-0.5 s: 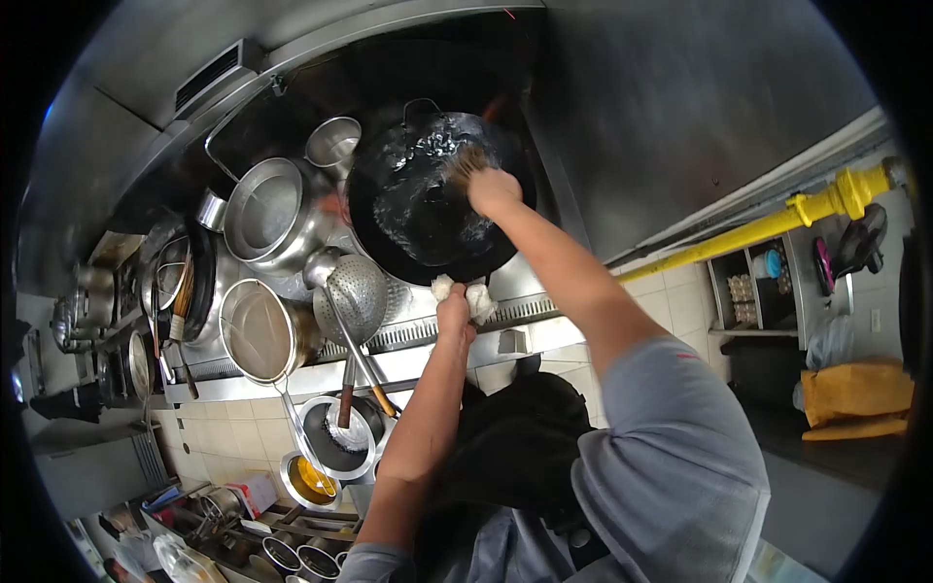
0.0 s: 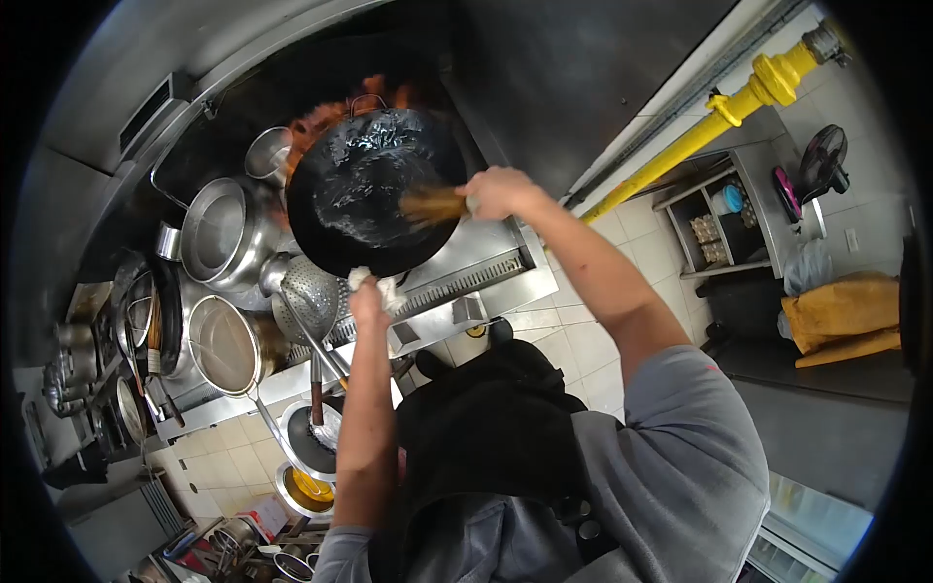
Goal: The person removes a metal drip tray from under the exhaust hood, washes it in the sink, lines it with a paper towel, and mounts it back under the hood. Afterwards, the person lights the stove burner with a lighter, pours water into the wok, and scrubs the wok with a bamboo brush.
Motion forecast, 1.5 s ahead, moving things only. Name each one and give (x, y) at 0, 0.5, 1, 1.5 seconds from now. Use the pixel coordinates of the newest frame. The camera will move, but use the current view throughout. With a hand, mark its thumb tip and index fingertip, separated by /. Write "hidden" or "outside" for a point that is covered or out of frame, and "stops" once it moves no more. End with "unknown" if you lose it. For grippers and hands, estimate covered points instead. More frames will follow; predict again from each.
black wok: (375, 192) (371, 207) (394, 198) (385, 212)
bamboo wok brush: (439, 204) (447, 172) (454, 163) (392, 278)
white cloth: (379, 289) (336, 299) (368, 302) (400, 341)
left hand: (374, 274)/(378, 273) (342, 295)/(337, 297) (384, 306)/(352, 309) (414, 337)/(384, 337)
right hand: (479, 212)/(457, 195) (488, 184)/(467, 168) (488, 190)/(476, 166) (447, 295)/(428, 260)

